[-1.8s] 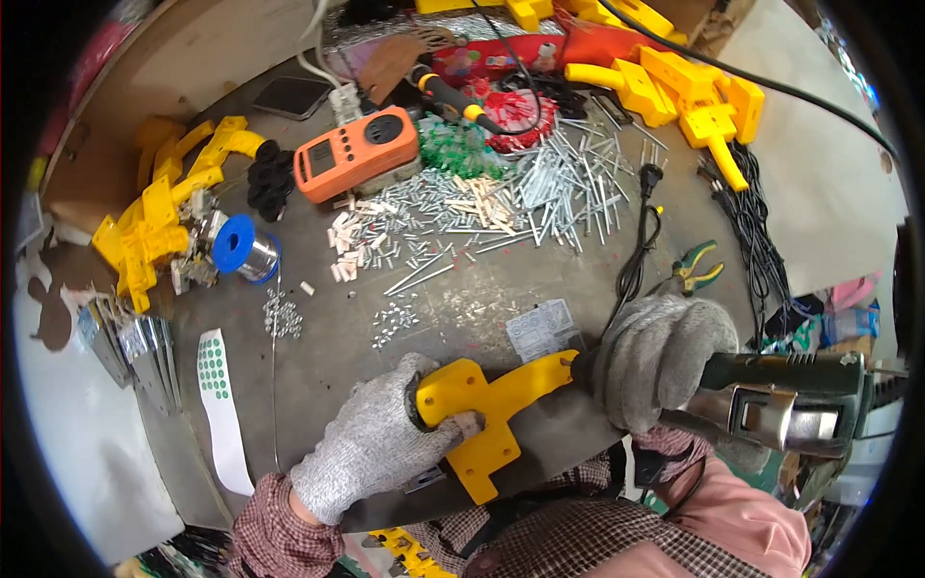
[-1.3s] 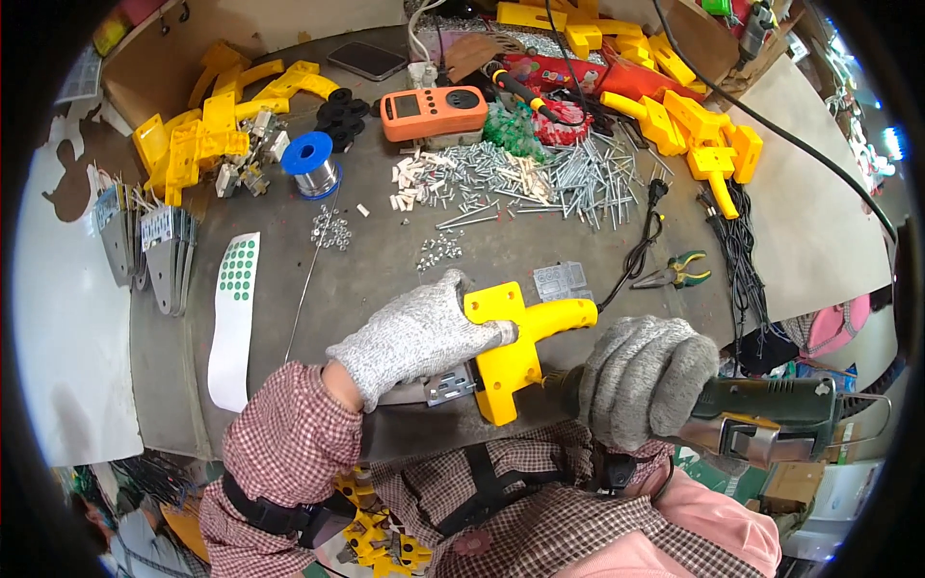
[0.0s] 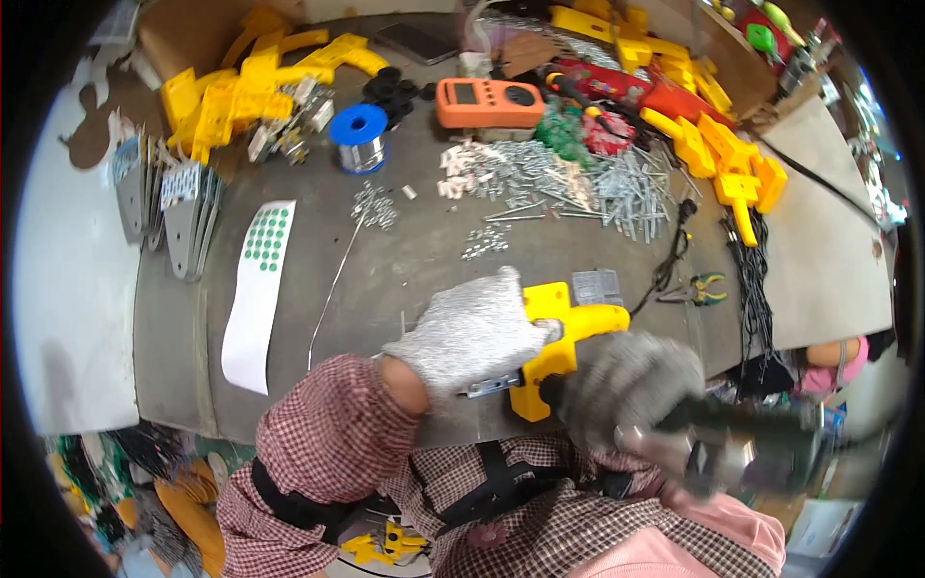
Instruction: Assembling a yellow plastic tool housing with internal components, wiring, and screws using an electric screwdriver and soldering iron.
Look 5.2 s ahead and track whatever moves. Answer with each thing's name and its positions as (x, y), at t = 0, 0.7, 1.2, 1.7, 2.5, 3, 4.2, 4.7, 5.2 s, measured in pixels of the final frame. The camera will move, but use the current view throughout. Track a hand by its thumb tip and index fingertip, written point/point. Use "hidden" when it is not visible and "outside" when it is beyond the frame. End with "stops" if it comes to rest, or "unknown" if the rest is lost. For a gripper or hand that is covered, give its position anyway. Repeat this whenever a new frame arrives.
yellow welding tool with metal plate: (549, 344) (572, 346) (555, 361) (555, 367) (553, 367) (575, 338) (535, 336) (530, 341) (520, 349)
dark green electric screwdriver: (701, 431) (693, 341) (654, 289) (637, 327) (587, 248) (681, 225) (659, 273) stops
left hand: (554, 331)/(501, 296) (538, 342)/(512, 305) (533, 334)/(513, 296) (525, 342)/(516, 288) (525, 339)/(519, 310) (411, 227)/(410, 214) (463, 338)/(455, 332) (473, 340)/(462, 320) (466, 341)/(464, 323)
right hand: (678, 462)/(648, 431) (725, 350)/(656, 279) (655, 314)/(591, 225) (600, 338)/(574, 246) (560, 315)/(545, 204) (735, 234)/(711, 179) (708, 246)/(693, 229) stops

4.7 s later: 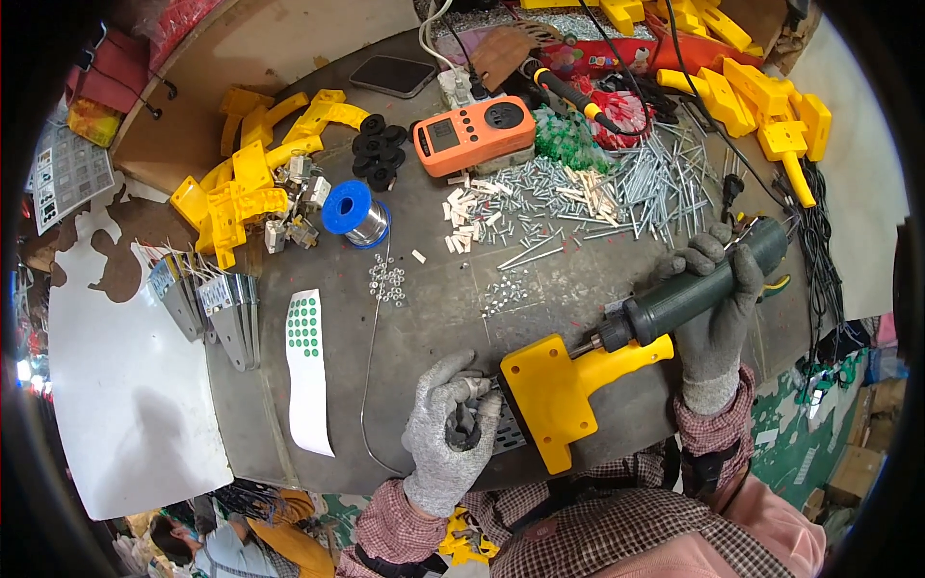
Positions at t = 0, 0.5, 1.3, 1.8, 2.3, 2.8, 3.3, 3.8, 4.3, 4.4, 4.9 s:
yellow welding tool with metal plate: (551, 393) (549, 393) (534, 373) (540, 381) (543, 386) (526, 393) (531, 404) (519, 360) (475, 364) (480, 355) (491, 358)
dark green electric screwdriver: (694, 289) (684, 283) (776, 404) (727, 423) (697, 413) (781, 388) (841, 372) (832, 373) (822, 373) stops
black power cord with plug: (730, 199) (730, 199) (730, 199) (730, 199) (730, 199) (730, 199) (730, 199) (689, 246) (604, 181) (582, 172) (566, 167)
left hand: (496, 398)/(479, 385) (491, 399)/(485, 384) (404, 302)/(402, 294) (509, 450)/(493, 445) (509, 450)/(502, 449) (504, 451)/(496, 447) (510, 466)/(500, 453) (478, 434)/(468, 388) (448, 432)/(400, 391) (481, 442)/(417, 385) (484, 448)/(425, 381)
right hand: (744, 251)/(727, 234) (744, 250)/(726, 237) (785, 320)/(765, 278) (773, 323)/(756, 295) (769, 327)/(750, 308) (762, 335)/(735, 321) (789, 295)/(752, 269) (733, 197)/(743, 184) (537, 93)/(511, 87) (520, 105)/(503, 103) (503, 114)/(484, 101)

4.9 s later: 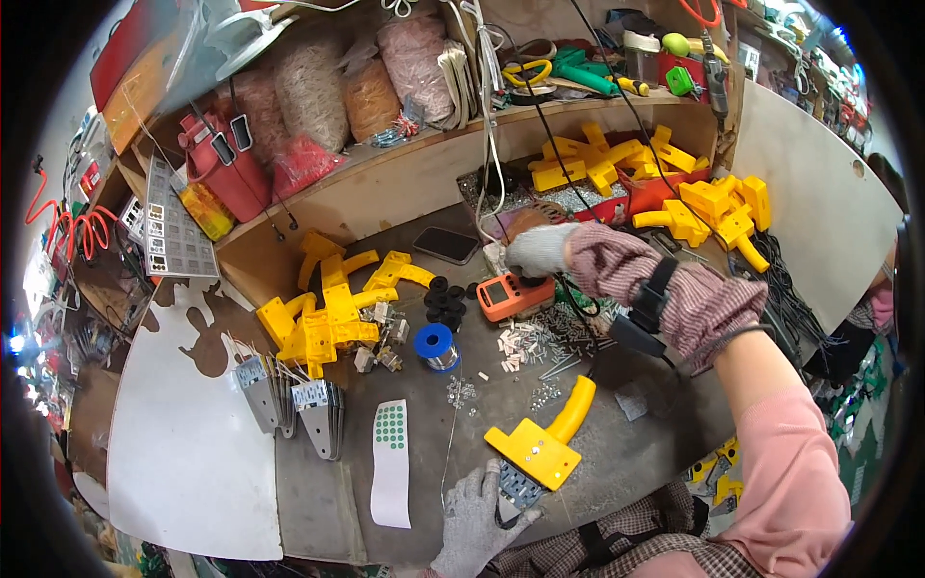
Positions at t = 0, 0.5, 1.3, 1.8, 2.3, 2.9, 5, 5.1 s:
yellow welding tool with metal plate: (538, 452) (543, 454) (541, 452) (530, 450) (531, 447) (535, 453) (590, 464) (590, 464)
black power cord with plug: (578, 306) (576, 303) (576, 303) (576, 303) (576, 303) (576, 303) (677, 333) (658, 351)
round black knob: hidden (451, 332) (538, 415) (530, 448) (534, 446) hidden (571, 464) (571, 464)
left hand: (540, 512)/(492, 464) (547, 515)/(495, 466) (555, 513)/(499, 459) (555, 513)/(498, 458) (550, 514)/(495, 458) (546, 510)/(496, 453) (442, 425)/(410, 402) (381, 463)/(343, 436)
right hand: (534, 276)/(519, 268) (468, 324)/(460, 318) (565, 397)/(545, 405) (547, 456)/(549, 434) (531, 461)/(543, 445) (531, 454)/(536, 433) (678, 282)/(682, 254) (651, 310)/(655, 265)

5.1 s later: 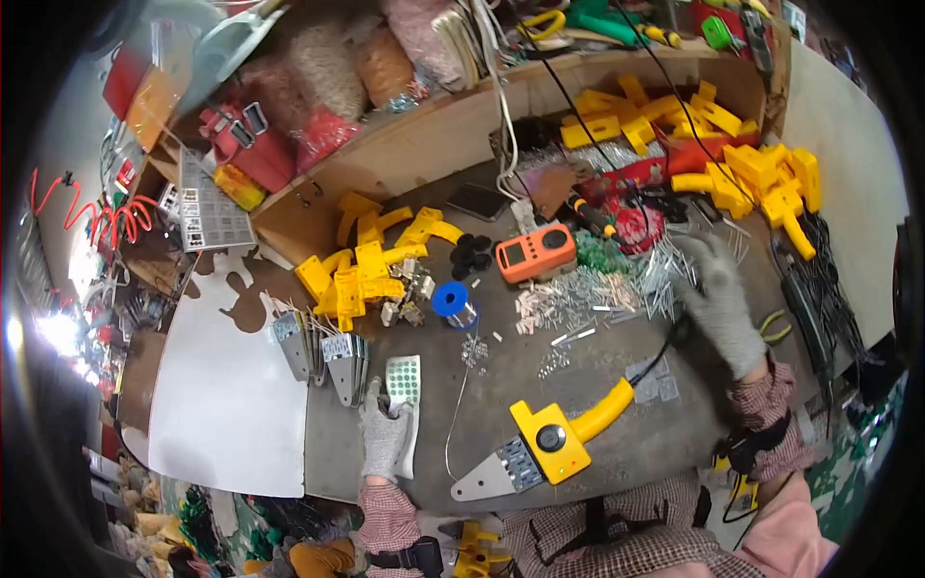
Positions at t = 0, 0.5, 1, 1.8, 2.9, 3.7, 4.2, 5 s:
black power cord with plug: (673, 329) (682, 312) (682, 312) (682, 312) hidden hidden hidden hidden
white sheet of green stickers: (405, 409) (477, 373) (470, 364) (411, 391) stops
grey metal heating plate: hidden hidden hidden hidden hidden (309, 336) (534, 440) (551, 433)
left hand: (405, 405)/(372, 378) (478, 396)/(424, 344) (481, 399)/(449, 356) (530, 487)/(514, 443) outside/(493, 573) (349, 329)/(311, 315) (604, 448)/(605, 404) (625, 436)/(637, 414)
right hand: (676, 282)/(684, 234) (517, 356)/(522, 296) (506, 403)/(503, 378) (565, 399)/(566, 387) (576, 479)/(563, 470) (644, 462)/(628, 454) (679, 211)/(668, 199) (659, 433)/(656, 411)

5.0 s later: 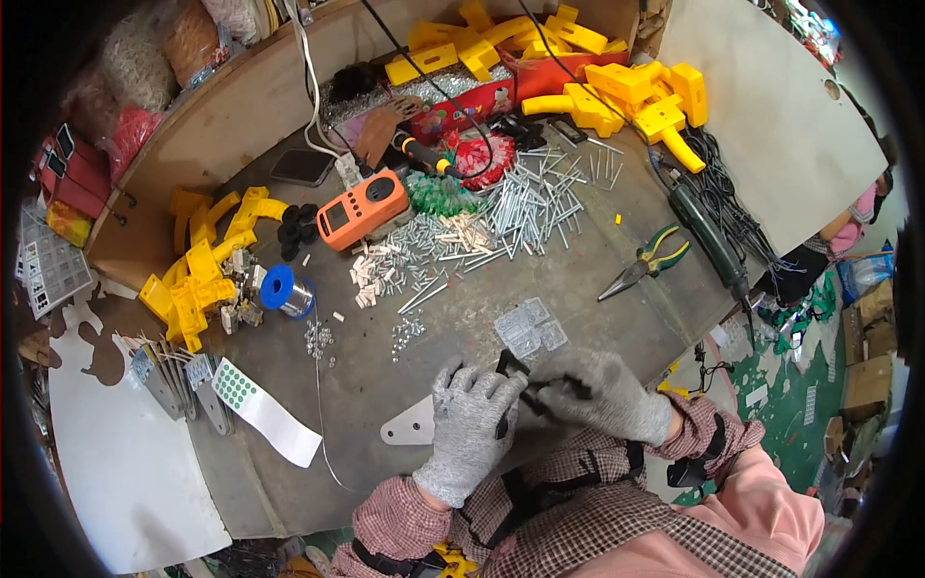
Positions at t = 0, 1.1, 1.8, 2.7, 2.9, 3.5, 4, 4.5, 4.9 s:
grey metal heating plate: (426, 420) (431, 417) hidden hidden hidden (448, 442) (448, 442) hidden hidden
black plastic frame: (520, 380) (444, 396) (450, 432) stops
yellow plastic housing with handle: hidden (567, 141) (514, 358) (564, 347) (564, 347) (564, 347) (564, 347) (540, 374) (543, 384)
yellow plastic housing with handle: (590, 108) (590, 108) (590, 108) (567, 130) (559, 135) stops
long silver screw: hidden hidden hidden hidden hidden (498, 278) (521, 260) (549, 293) (551, 314)
long silver screw: hidden hidden hidden hidden hidden hidden (576, 274) (567, 374) (568, 383)
left hand: (511, 405)/(516, 380) (500, 408)/(451, 335) (521, 420)/(434, 306) (549, 329)/(512, 261) (536, 248)/(507, 212) (483, 277)/(479, 265) (525, 279)/(524, 250) (552, 306)/(558, 291) (557, 333)/(566, 313)
right hand: (549, 396)/(537, 372) (584, 177)/(543, 184) (554, 423)/(479, 313) (576, 160)/(582, 143) (563, 189)/(556, 173) (552, 241)/(550, 223) (594, 283)/(589, 274) (589, 383)/(581, 368) (590, 390)/(574, 375)

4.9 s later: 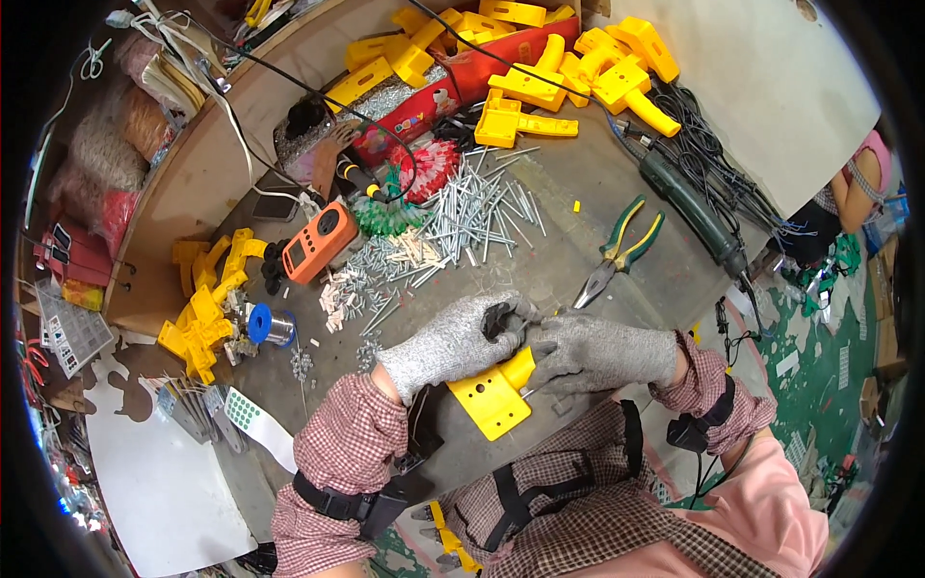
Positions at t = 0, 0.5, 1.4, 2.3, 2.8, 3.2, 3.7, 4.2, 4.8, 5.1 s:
dark green electric screwdriver: (692, 214) (692, 214) (692, 214) (692, 214) (719, 170) (547, 293) (540, 299) (528, 304) stops
grey metal heating plate: hidden hidden (357, 474) (369, 464) (366, 462) (361, 455) (342, 457) (342, 457) (349, 450) (346, 450)
black plastic frame: (423, 433) (423, 433) (429, 429) (420, 433) (444, 427) (427, 433) stops
yellow plastic housing with handle: (493, 396) (499, 394) (466, 382) (436, 406) (462, 401) (449, 407) (451, 409) stops
long silver screw: (509, 319) (481, 331) (422, 355) hidden hidden hidden hidden hidden hidden hidden
long silver screw: (529, 392) (504, 408) (453, 439) hidden hidden hidden hidden hidden hidden hidden
left hand: (516, 339)/(528, 316) (483, 395)/(493, 352) (450, 465)/(380, 401) (427, 456)/(387, 412) (447, 454)/(411, 403) (435, 454)/(398, 409) (320, 393)/(312, 388) (384, 427)/(377, 427) (405, 431)/(390, 425) (405, 430)/(391, 417)
right hand: (553, 398)/(536, 382) (530, 417)/(515, 399) (508, 416)/(494, 355) (473, 402)/(458, 369) (706, 175)/(692, 169) (596, 235)/(571, 225) (583, 242)/(548, 227) (585, 241)/(549, 234) (594, 241)/(558, 247) (592, 242)/(560, 246)

